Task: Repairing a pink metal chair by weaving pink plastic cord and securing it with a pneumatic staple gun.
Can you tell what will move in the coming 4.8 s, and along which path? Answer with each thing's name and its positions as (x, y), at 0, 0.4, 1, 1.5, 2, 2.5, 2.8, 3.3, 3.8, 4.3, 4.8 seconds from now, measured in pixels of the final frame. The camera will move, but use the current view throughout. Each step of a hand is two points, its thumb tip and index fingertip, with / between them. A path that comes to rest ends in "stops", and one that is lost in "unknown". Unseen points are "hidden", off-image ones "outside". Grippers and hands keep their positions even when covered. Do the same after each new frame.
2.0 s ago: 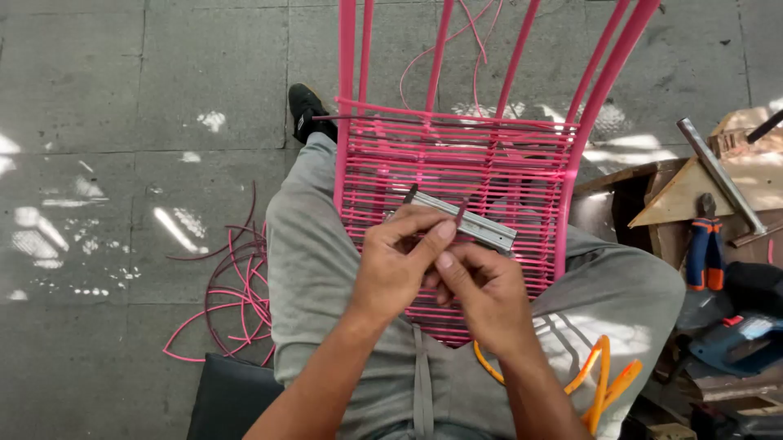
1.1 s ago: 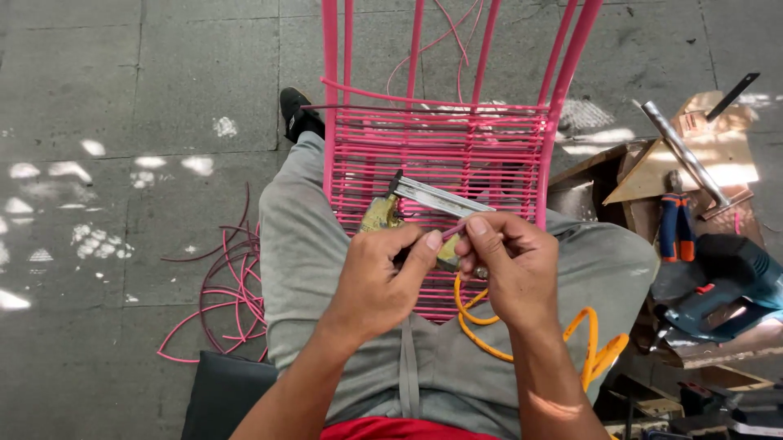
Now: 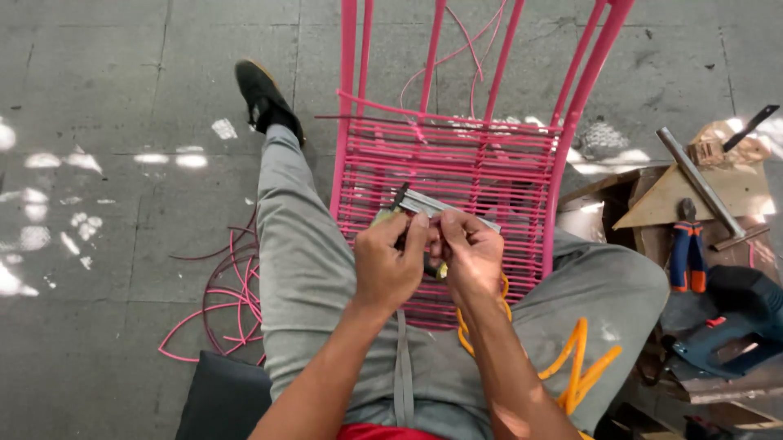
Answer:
pink metal chair with woven seat: (448, 174) (448, 174) (448, 174) (448, 174) (443, 163) (431, 160) (431, 155) (435, 157) (436, 158) (431, 159) (424, 161)
yellow pneumatic staple gun: (426, 225) (426, 225) (426, 225) (426, 225) (426, 225) (426, 225) (394, 211) (396, 213) (397, 211) (395, 223) (397, 233)
short dark pink cord piece: (433, 219) (431, 218) (436, 203) hidden hidden hidden hidden hidden hidden hidden hidden
pink plastic weaving strand: (404, 111) (404, 111) (404, 111) (419, 124) (414, 119) (407, 120) (406, 115) (410, 116) (410, 117) (403, 119) (401, 120)
left hand: (422, 214)/(419, 232) (425, 209)/(411, 230) (432, 203)/(426, 206) (411, 124)/(406, 115) (403, 120)/(410, 120) (396, 119)/(396, 123) (403, 121)/(398, 120) (392, 125)/(396, 123) (404, 126)/(400, 129) (395, 129)/(394, 126) (393, 132)/(391, 123)
right hand: (451, 213)/(438, 219) (445, 216)/(444, 219) (452, 203)/(445, 205) (434, 139)/(423, 147) (441, 156)/(430, 159) (411, 226)/(411, 227) (399, 234)/(400, 231) (397, 238)/(399, 234) (397, 238)/(399, 235) (394, 269)/(409, 225) (412, 279)/(408, 224)

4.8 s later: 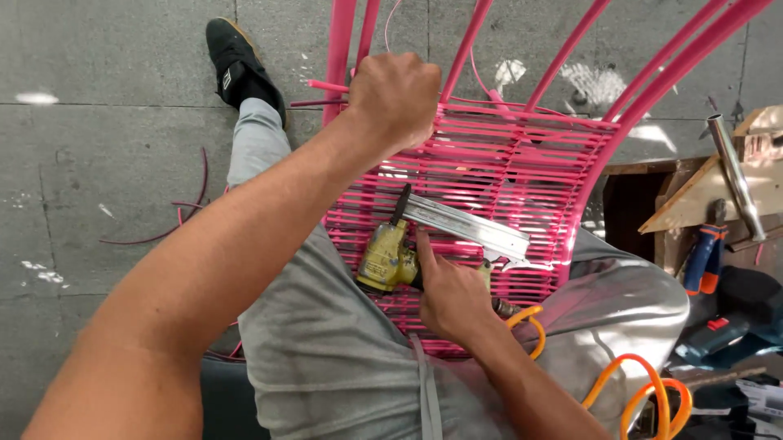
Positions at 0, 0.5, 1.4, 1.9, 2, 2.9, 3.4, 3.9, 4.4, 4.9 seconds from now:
pink metal chair with woven seat: (465, 163) (468, 158) (434, 144) (431, 140) (432, 140) (429, 144) (430, 142) (431, 144) (431, 140) (451, 156)
yellow pneumatic staple gun: (426, 254) (433, 241) (503, 179) (502, 174) (501, 174) (490, 177) (490, 174) (490, 174) (488, 172) (502, 194)
orange coiled air hose: (612, 376) (619, 371) (604, 340) (611, 330) (614, 330) (488, 335) (485, 334) (484, 335) (481, 336) (490, 366)
pink plastic weaving strand: (443, 106) (446, 101) (321, 76) (319, 75) (318, 75) (319, 73) (318, 69) (322, 71) (323, 68) (337, 76)
left hand: (418, 111)/(416, 96) (423, 106)/(421, 93) (422, 95)/(417, 97) (419, 92)/(416, 99) (421, 92)/(417, 99) (427, 94)/(416, 97) stops
right hand: (431, 294)/(426, 228) (438, 280)/(442, 216) (458, 207)/(463, 207) (459, 201)/(465, 197) (461, 203)/(466, 192) (439, 195)/(442, 158) (441, 197)/(443, 158) (438, 194)/(443, 159) (436, 193)/(440, 158) (452, 217)/(461, 232)

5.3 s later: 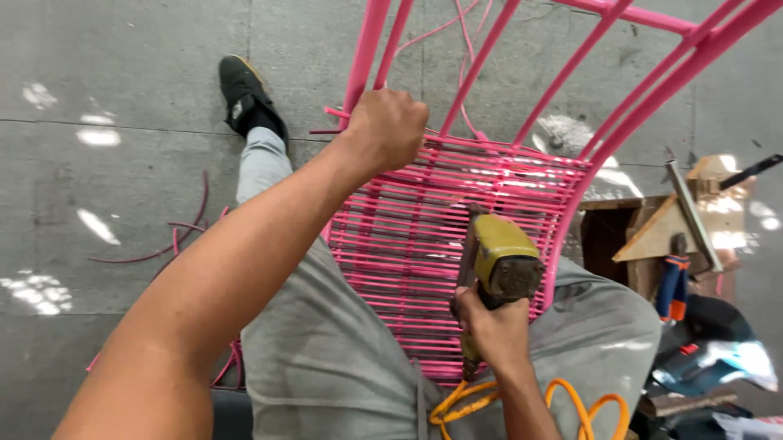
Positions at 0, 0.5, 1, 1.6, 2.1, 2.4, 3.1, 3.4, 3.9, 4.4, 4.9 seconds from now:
pink metal chair with woven seat: (455, 193) (464, 187) (461, 181) (474, 191) (481, 195) (477, 192) (479, 188) (483, 183) (483, 183) (483, 178) (481, 174)
yellow pneumatic staple gun: (495, 266) (483, 255) (480, 250) (426, 269) stops
orange coiled air hose: (551, 397) (549, 380) (544, 375) (560, 385) (563, 388) (564, 387) (569, 389) (567, 393) (489, 376) stops
pink plastic weaving strand: (340, 114) (384, 119) (378, 116) (385, 119) (391, 126) (389, 120) (390, 115) (394, 106) (395, 110) (387, 108) (385, 107)
left hand: (415, 134)/(405, 127) (374, 120)/(358, 118) (370, 113)/(353, 111) (374, 116)/(353, 111) (372, 127)/(358, 124) (374, 112)/(362, 113) (376, 113)/(361, 110) (381, 109)/(364, 109) (384, 112)/(365, 114) (383, 109)/(361, 110) (381, 105)/(366, 106)
right hand: (461, 289)/(467, 304) (451, 279)/(458, 290) (449, 271)/(453, 281) (420, 306)/(434, 251) (415, 308)/(432, 254) (414, 305)/(432, 255) (411, 303)/(433, 252) (410, 301)/(429, 248) (430, 165)/(429, 161) (394, 108)/(404, 112) (387, 104)/(397, 112)

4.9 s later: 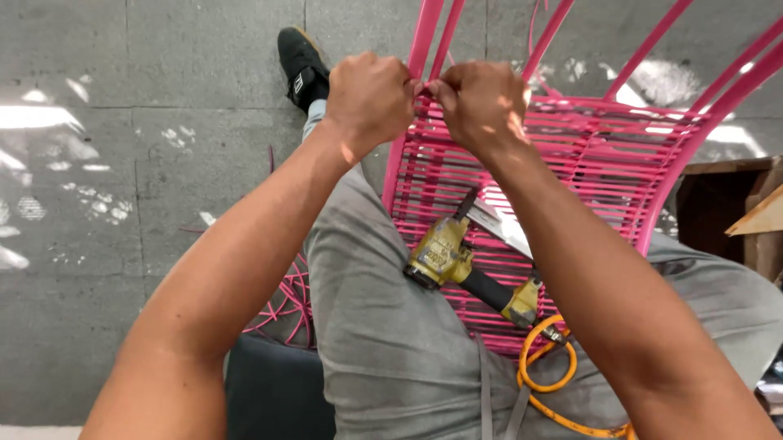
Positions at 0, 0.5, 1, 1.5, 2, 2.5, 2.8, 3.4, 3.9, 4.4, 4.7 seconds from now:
pink metal chair with woven seat: (538, 154) (542, 157) (539, 162) (540, 158) (543, 158) (545, 159) (544, 155) (539, 162) (541, 159) (527, 185) (533, 168)
yellow pneumatic staple gun: (469, 259) (469, 259) (464, 248) (467, 153) (457, 151) (452, 149) (449, 147) (457, 154) (507, 253) (479, 280) (488, 269)
orange coiled air hose: (551, 370) (551, 370) (631, 416) (444, 345) (421, 340) (396, 336) (385, 338) (388, 382) (663, 402) (660, 374) outside
short dark pink cord piece: hidden hidden hidden hidden hidden hidden hidden hidden hidden (379, 124) (324, 164)
pink plastic weaving strand: (426, 86) (438, 98) (423, 101) hidden hidden hidden hidden hidden (424, 91) (462, 122) (462, 122)
left hand: (421, 84)/(405, 87) (423, 90)/(404, 84) (423, 90)/(407, 83) (406, 89)/(406, 84) (408, 84)/(409, 79) (410, 78)/(412, 80) (410, 78)/(412, 77) (424, 88)/(413, 80) (426, 80)/(406, 89) (385, 132)/(366, 133) (333, 174)/(330, 172)
right hand: (428, 82)/(440, 90) (500, 201)/(503, 180) (453, 287)/(480, 226) (436, 178)/(436, 148) (429, 175)/(427, 146) (423, 173)/(424, 146) (418, 172)/(424, 145) (426, 166)/(432, 167) (502, 289)/(490, 216) (473, 315)/(452, 258) (490, 312)/(487, 259)

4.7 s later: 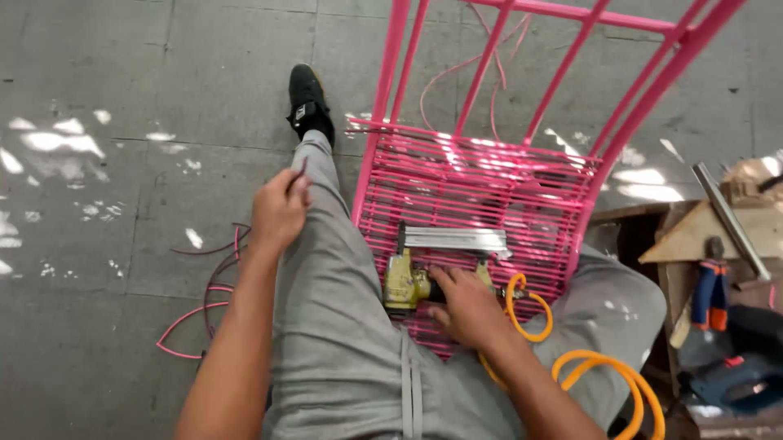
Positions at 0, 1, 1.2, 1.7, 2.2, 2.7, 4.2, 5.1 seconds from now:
short dark pink cord piece: (301, 170) (360, 192) (355, 192) hidden hidden hidden hidden (603, 259)
left hand: (307, 178)/(306, 177) (359, 202)/(365, 199) (356, 202)/(362, 201) (226, 270)/(231, 269) (287, 259)/(285, 257) (311, 254)/(310, 255) (255, 298)/(254, 296) (591, 273)/(587, 271)
right hand: (436, 309)/(434, 261) (475, 185)/(488, 143) (519, 183)/(546, 146) (526, 239)/(547, 215) (529, 273)/(535, 247) (510, 261)/(517, 236) (534, 226)/(541, 211) (636, 326)/(629, 300)

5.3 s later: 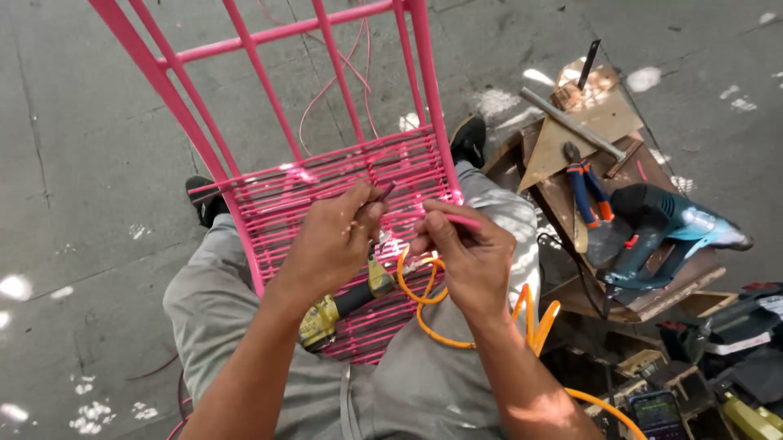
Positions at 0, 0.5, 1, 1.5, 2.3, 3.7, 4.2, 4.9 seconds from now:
short dark pink cord piece: (383, 193) (385, 167) (487, 145) (498, 158) stops
length of bright pink plastic cord: (434, 218) (288, 241) (366, 198) (400, 196) (412, 195) (408, 204) (409, 205) (414, 199)
wooden-handled knife: (579, 222) (579, 222) (542, 187) (555, 190) (531, 156) (522, 159) (519, 158) (516, 162)
left hand: (379, 208)/(382, 207) (380, 172)/(383, 173) (477, 145)/(479, 145) (489, 161)/(486, 164) (490, 167)/(489, 165) stops
right hand: (432, 218)/(425, 204) (398, 170)/(392, 176) (531, 215)/(547, 209) (556, 237)/(564, 211) (526, 184)/(532, 190) (528, 199)/(532, 188) (531, 198)/(531, 189) (524, 202)/(529, 193)

